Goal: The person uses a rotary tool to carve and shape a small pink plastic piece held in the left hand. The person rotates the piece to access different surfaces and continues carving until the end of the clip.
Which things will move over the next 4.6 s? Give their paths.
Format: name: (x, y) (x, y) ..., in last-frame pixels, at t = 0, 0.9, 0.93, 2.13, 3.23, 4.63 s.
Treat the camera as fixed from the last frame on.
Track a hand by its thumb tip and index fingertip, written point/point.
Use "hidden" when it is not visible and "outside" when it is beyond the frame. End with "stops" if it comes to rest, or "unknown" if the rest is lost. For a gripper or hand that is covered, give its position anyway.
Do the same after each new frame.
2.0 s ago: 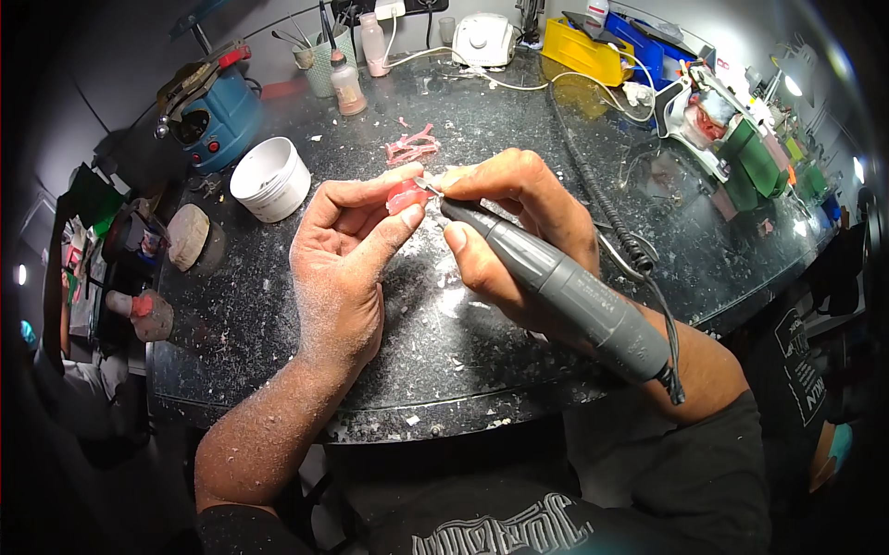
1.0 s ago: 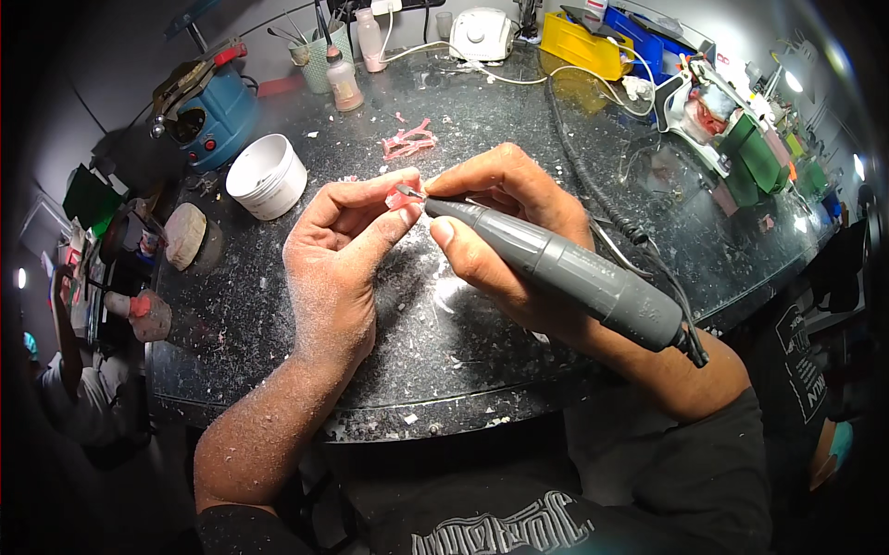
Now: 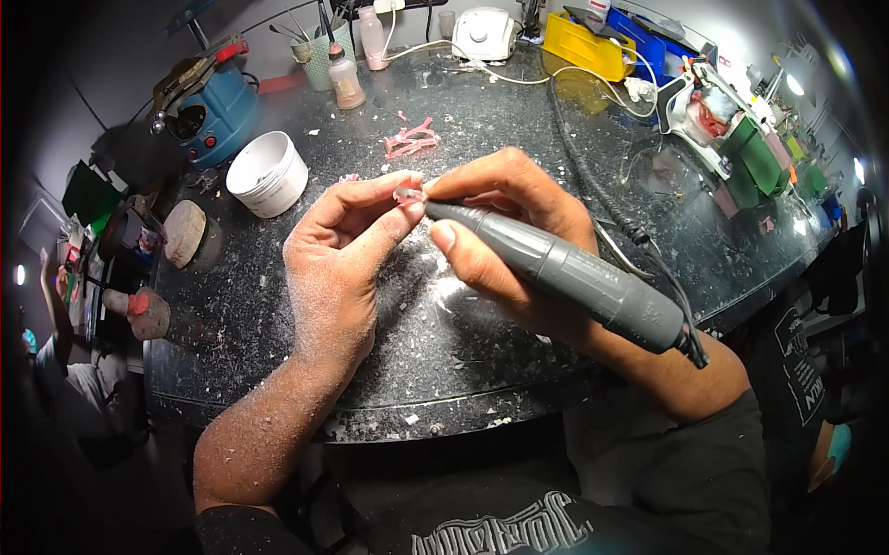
gray rotary tool: (556, 266) (550, 276) (549, 276) (559, 267) (565, 250) (549, 282)
left hand: (408, 213)/(406, 181) (407, 214)/(397, 194) (408, 216)/(397, 195) (413, 214)/(388, 198) (408, 215)/(381, 188) (405, 214)/(391, 187)
right hand: (438, 240)/(436, 191) (434, 249)/(431, 205) (434, 248)/(433, 204) (449, 223)/(453, 175) (450, 219)/(448, 189) (429, 263)/(427, 207)

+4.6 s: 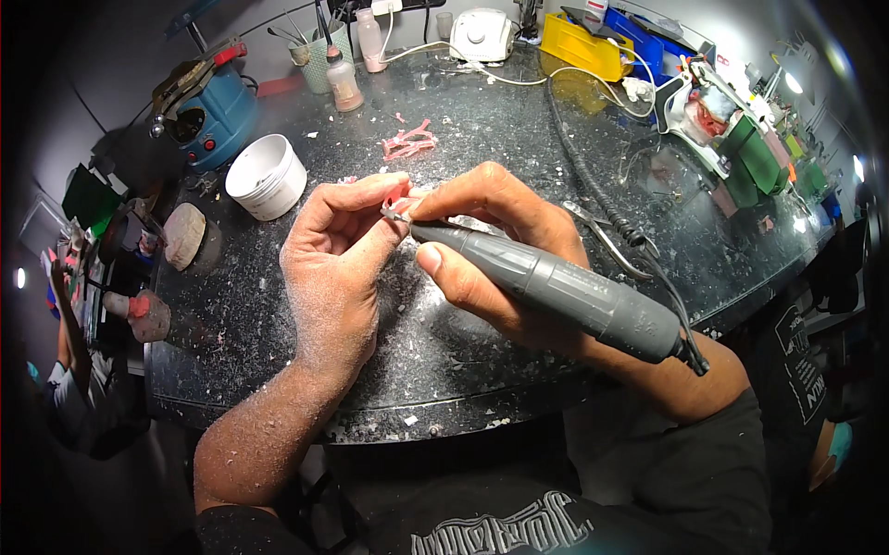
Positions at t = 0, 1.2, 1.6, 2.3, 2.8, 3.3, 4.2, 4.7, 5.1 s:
gray rotary tool: (547, 283) (541, 283) (545, 283) (548, 283) (536, 286) (535, 286) (555, 276) (538, 282) (528, 291)
left hand: (403, 216)/(389, 189) (402, 218)/(380, 200) (404, 216)/(381, 202) (403, 215)/(382, 202) (403, 218)/(383, 204) stops
right hand: (427, 265)/(425, 209) (423, 263)/(422, 208) (432, 260)/(425, 212) (434, 261)/(423, 212) (424, 265)/(420, 207) (424, 267)/(416, 210) (441, 229)/(449, 188) (429, 247)/(433, 195) (428, 256)/(426, 201)

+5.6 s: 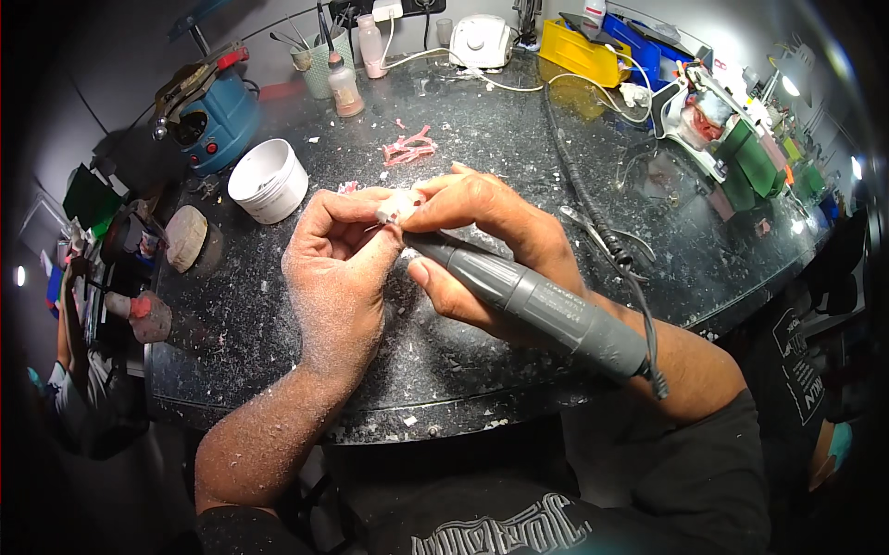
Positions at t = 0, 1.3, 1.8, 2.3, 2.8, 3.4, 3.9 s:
gray rotary tool: (525, 296) (579, 241) (573, 247) (564, 252) (560, 261) (564, 255) (578, 230)
small pink denture piece: (399, 207) (411, 193) stops
left hand: (396, 221)/(379, 209) (404, 203)/(412, 170) (407, 210)/(408, 175) (408, 213)/(407, 182) (410, 216)/(403, 185) (404, 207)/(406, 174) (405, 207)/(413, 172)
right hand: (423, 274)/(416, 223) (461, 208)/(458, 182) (452, 212)/(453, 183) (444, 218)/(449, 186) (443, 231)/(444, 190) (452, 220)/(456, 183) (462, 202)/(455, 179)

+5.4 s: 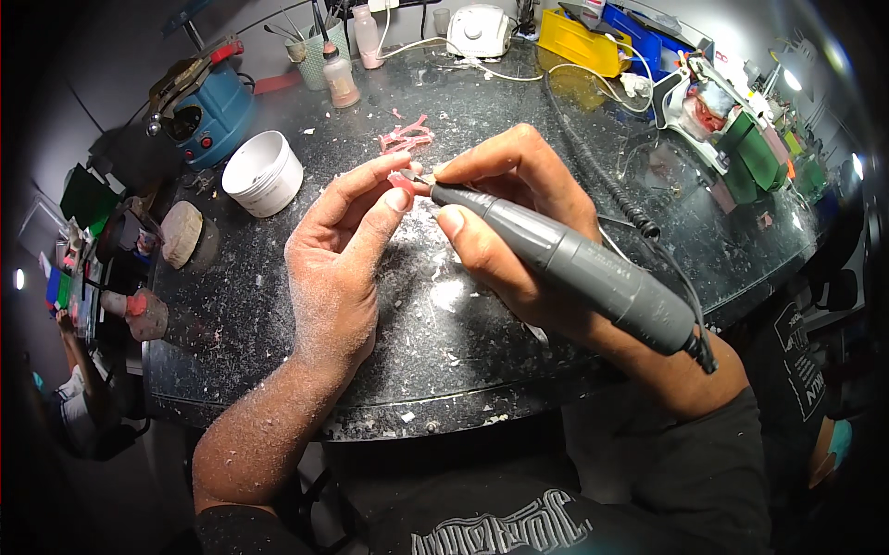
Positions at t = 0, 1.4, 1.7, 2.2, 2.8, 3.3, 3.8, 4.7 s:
gray rotary tool: (564, 258) (562, 250) (560, 262) (560, 271) (569, 229) (583, 205) (541, 281) (539, 283)
small pink denture piece: (404, 182) (409, 183) (408, 193) (407, 192) (408, 184) (422, 179) (403, 176) (403, 174)
left hand: (399, 194)/(402, 157) (411, 201)/(399, 166) (412, 208)/(390, 182) (407, 210)/(390, 189) (369, 174)/(397, 187) (404, 196)/(402, 162) (398, 198)/(390, 175) (393, 199)/(387, 175)
right hand: (450, 220)/(453, 176) (451, 218)/(447, 175) (446, 231)/(442, 183) (444, 242)/(439, 194) (443, 194)/(448, 138) (453, 182)/(455, 131) (445, 234)/(442, 175) (444, 239)/(434, 189)

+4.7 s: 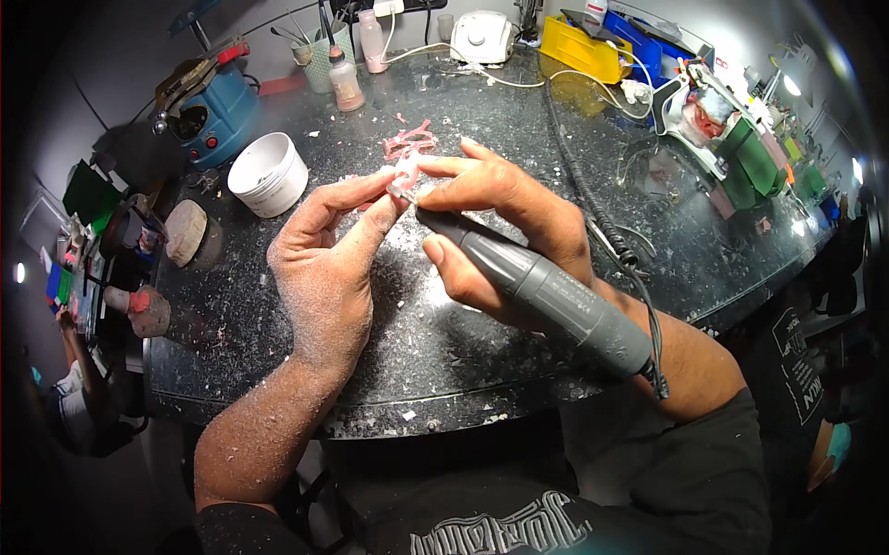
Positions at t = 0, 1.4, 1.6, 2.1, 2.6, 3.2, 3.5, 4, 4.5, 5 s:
gray rotary tool: (535, 284) (561, 226) (561, 226) (558, 226) (552, 233) (567, 216) (572, 207) (546, 244) (552, 242) (575, 162)
small pink denture piece: (404, 179) (427, 176) (427, 174) (416, 177) (429, 177) (430, 176) (421, 181) (436, 182) (429, 176) (478, 186)
left hand: (395, 203)/(389, 180) (394, 195)/(393, 166) (372, 182)/(403, 175) (391, 193)/(404, 178) (398, 200)/(404, 179) (403, 195)/(415, 181) (414, 207)/(425, 192) (403, 197)/(416, 175) (391, 186)/(407, 182) (348, 161)/(352, 154)
right hand: (443, 241)/(435, 194) (446, 199)/(453, 137) (449, 192)/(456, 134) (448, 192)/(452, 141) (445, 197)/(451, 137) (454, 180)/(458, 131) (460, 172)/(455, 124) (446, 195)/(446, 139) (449, 190)/(451, 130) (489, 121)/(496, 100)

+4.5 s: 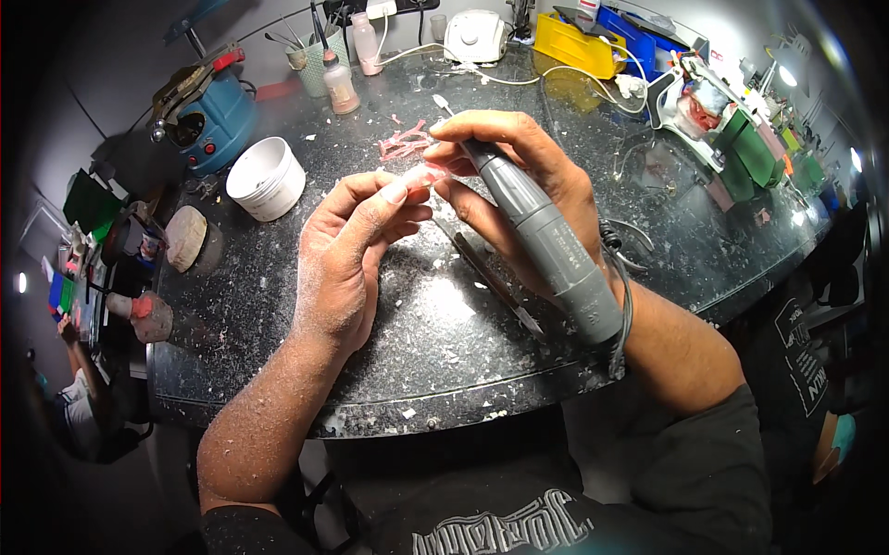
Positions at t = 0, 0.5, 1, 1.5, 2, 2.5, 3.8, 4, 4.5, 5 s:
gray rotary tool: (547, 237) (570, 157) (589, 154) (546, 259) (536, 270) (537, 262) (555, 246) (551, 250) (552, 254) (545, 257)
small pink denture piece: (425, 175) (474, 184) (474, 184) hidden hidden hidden hidden hidden hidden hidden
larger pink denture with white teeth: (345, 190) (345, 190) (388, 169) (383, 180) (381, 187) (383, 188) (369, 199) (367, 204) (377, 174) (378, 181)
left hand: (387, 186)/(403, 181) (344, 162)/(349, 156) (379, 186)/(380, 163) (397, 191)/(401, 166) (401, 196)/(402, 178) (403, 194)/(406, 177) (402, 195)/(388, 181) (402, 200)/(387, 180) (393, 188)/(388, 154) (392, 193)/(391, 166)
right hand: (444, 188)/(444, 129) (483, 119)/(490, 98) (494, 96)/(486, 84) (453, 216)/(451, 168) (442, 226)/(438, 181) (446, 221)/(440, 177) (453, 200)/(462, 156) (449, 207)/(458, 163) (450, 212)/(457, 162) (448, 219)/(448, 173)

